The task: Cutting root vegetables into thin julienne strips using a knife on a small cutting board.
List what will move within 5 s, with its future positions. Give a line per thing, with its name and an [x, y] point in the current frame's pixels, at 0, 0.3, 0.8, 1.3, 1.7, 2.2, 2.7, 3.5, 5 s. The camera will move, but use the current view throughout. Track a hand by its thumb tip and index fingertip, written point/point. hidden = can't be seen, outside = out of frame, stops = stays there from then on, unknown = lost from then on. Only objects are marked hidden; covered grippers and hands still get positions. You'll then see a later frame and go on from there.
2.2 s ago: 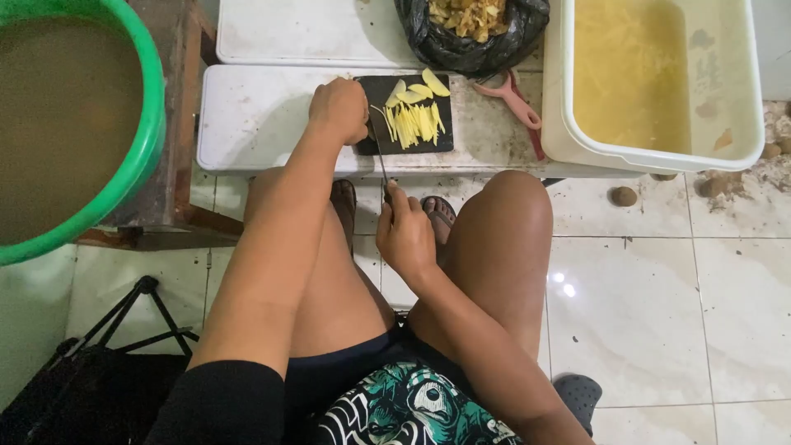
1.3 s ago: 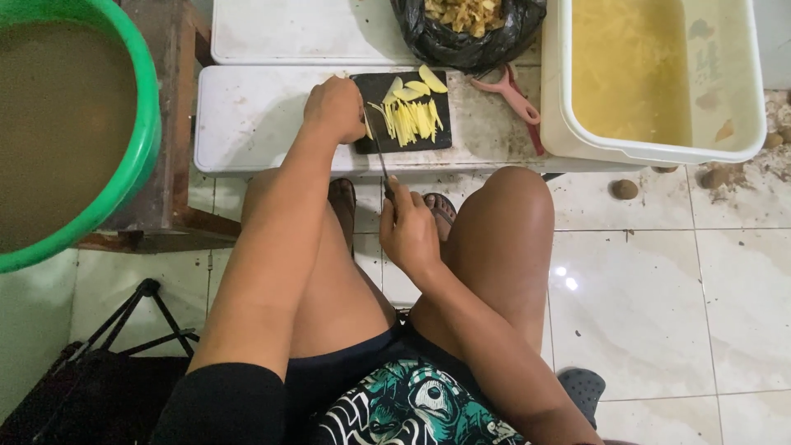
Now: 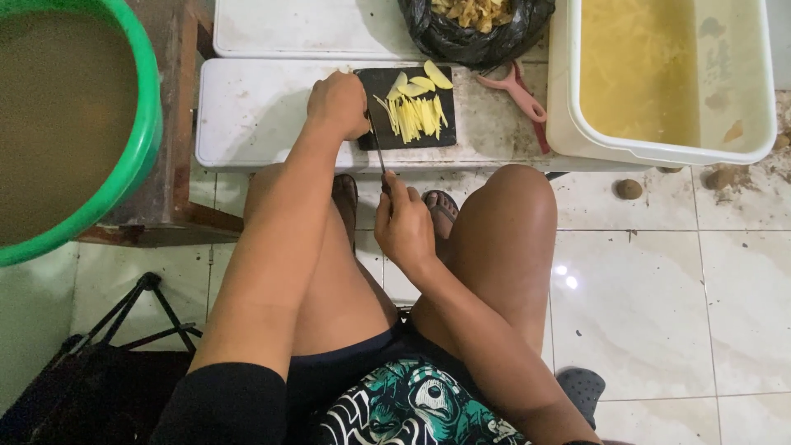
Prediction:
knife with wooden handle: [379, 156] [378, 155] [390, 159] [378, 152] [376, 152] [381, 156] [385, 157] [389, 159] [427, 161]
left hand: [351, 122]/[352, 122] [349, 121]/[349, 117] [351, 118]/[357, 126] [344, 119]/[350, 122] [348, 120]/[350, 121] [353, 117]/[349, 112] [358, 116]/[348, 113] [350, 118]/[351, 117] [395, 57]/[388, 73]
right hand: [386, 197]/[388, 173] [383, 197]/[385, 171] [395, 206]/[400, 182] [387, 200]/[389, 175] [385, 198]/[386, 175] [389, 205]/[392, 180] [392, 201]/[395, 177] [396, 205]/[399, 179] [449, 194]/[442, 173]

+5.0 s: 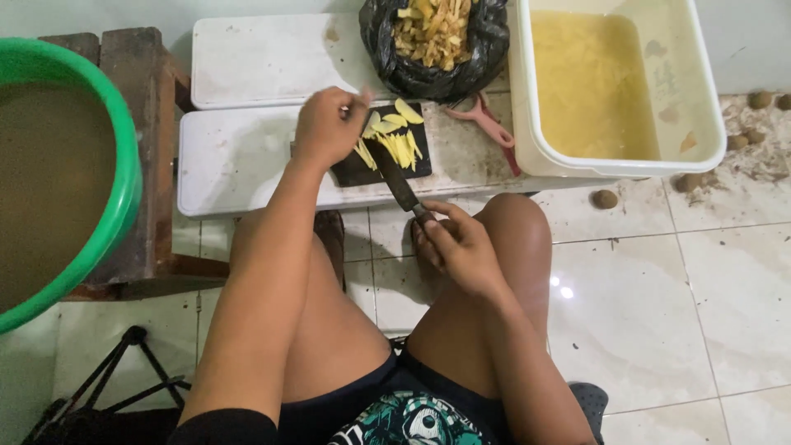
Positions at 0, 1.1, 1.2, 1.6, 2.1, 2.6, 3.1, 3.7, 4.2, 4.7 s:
knife with wooden handle: [405, 195] [452, 166] [451, 166] [422, 173] [370, 190] [375, 184] [369, 186] [370, 189] stops
large oval potato slice: [408, 111] [416, 110] [407, 97] [359, 122] [331, 161] [342, 154] [349, 160] [353, 160] stops
left hand: [367, 102]/[361, 116] [408, 103]/[408, 88] [407, 97]/[410, 82] [350, 117]/[350, 94] [323, 148]/[331, 134] [331, 148]/[338, 131] [333, 152]/[335, 139] [341, 165]/[342, 164] stops
right hand: [429, 226]/[421, 206] [470, 204]/[452, 185] [471, 204]/[453, 187] [438, 211]/[429, 193] [386, 215]/[387, 203] [387, 215]/[390, 199] [382, 219]/[386, 200] [381, 222]/[385, 200] [381, 221]/[384, 202] [389, 229]/[389, 208]

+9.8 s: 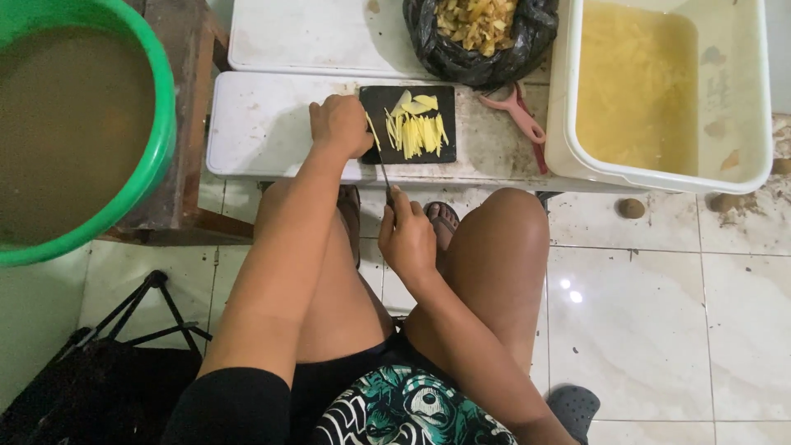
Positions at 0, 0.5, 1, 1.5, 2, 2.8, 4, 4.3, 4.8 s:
knife with wooden handle: [383, 169] [399, 176] [383, 173] [381, 171] [384, 175] [407, 169] [478, 161] stops
left hand: [362, 133]/[358, 130] [361, 133]/[360, 137] [357, 131]/[360, 139] [355, 131]/[360, 139] [352, 119]/[355, 126] [381, 146]/[389, 138] [389, 110]/[406, 97] [392, 113]/[413, 90] [420, 106]/[429, 96]
right hand: [391, 209]/[393, 191] [405, 213]/[407, 197] [392, 211]/[393, 194] [388, 211]/[392, 192] [394, 214]/[397, 198] [414, 206]/[410, 186] [493, 188]/[468, 172] [490, 190]/[467, 172] [488, 193]/[467, 173]

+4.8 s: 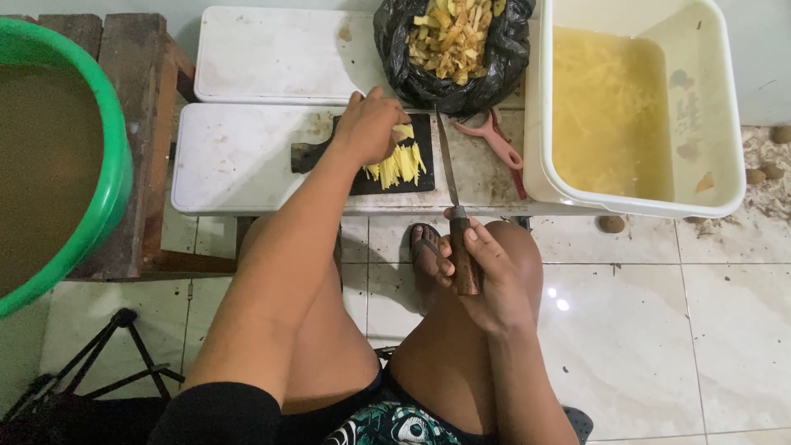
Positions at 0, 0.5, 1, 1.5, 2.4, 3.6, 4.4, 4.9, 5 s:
knife with wooden handle: [454, 198] [454, 199] [449, 199] [443, 199] [442, 200] [372, 208] stops
small yellow potato slice: [398, 133] hidden hidden hidden [366, 96] [340, 164] [349, 170] stops
left hand: [398, 136]/[406, 125] [401, 137]/[407, 129] [400, 137]/[401, 133] [405, 135]/[401, 131] [355, 106]/[361, 106] [329, 173]/[323, 165] [338, 165]/[337, 174] stops
right hand: [470, 234]/[447, 211] [468, 234]/[448, 210] [464, 235]/[446, 211] [460, 235]/[442, 211] [449, 235]/[442, 216] [384, 240]/[385, 213] [382, 248]/[378, 218] stops

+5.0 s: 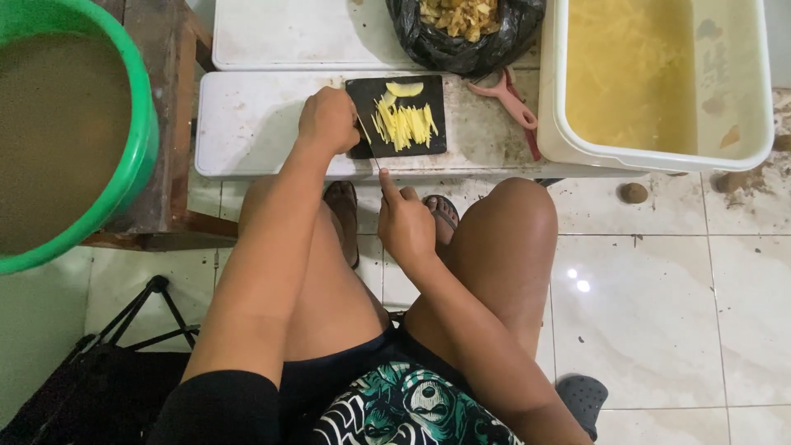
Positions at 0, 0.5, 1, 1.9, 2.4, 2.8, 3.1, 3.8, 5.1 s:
knife with wooden handle: [377, 162] [389, 168] [376, 164] [378, 164] [373, 161] [388, 167] [374, 163] [375, 163] [393, 169]
small yellow potato slice: [359, 132] [360, 132] [360, 131] [360, 129] [357, 128] [355, 127] [353, 126] [350, 116] hidden
left hand: [344, 126]/[344, 136] [346, 124]/[348, 134] [343, 127]/[344, 135] [347, 128]/[347, 131] [348, 128]/[346, 132] [347, 130]/[347, 134] [338, 131]/[338, 135] [336, 129]/[342, 130] [372, 133]/[372, 143]
right hand: [387, 200]/[384, 170] [400, 210]/[397, 182] [389, 204]/[384, 175] [391, 205]/[387, 176] [387, 202]/[381, 174] [398, 208]/[397, 181] [389, 208]/[385, 184] [392, 209]/[387, 175] [413, 208]/[397, 181]

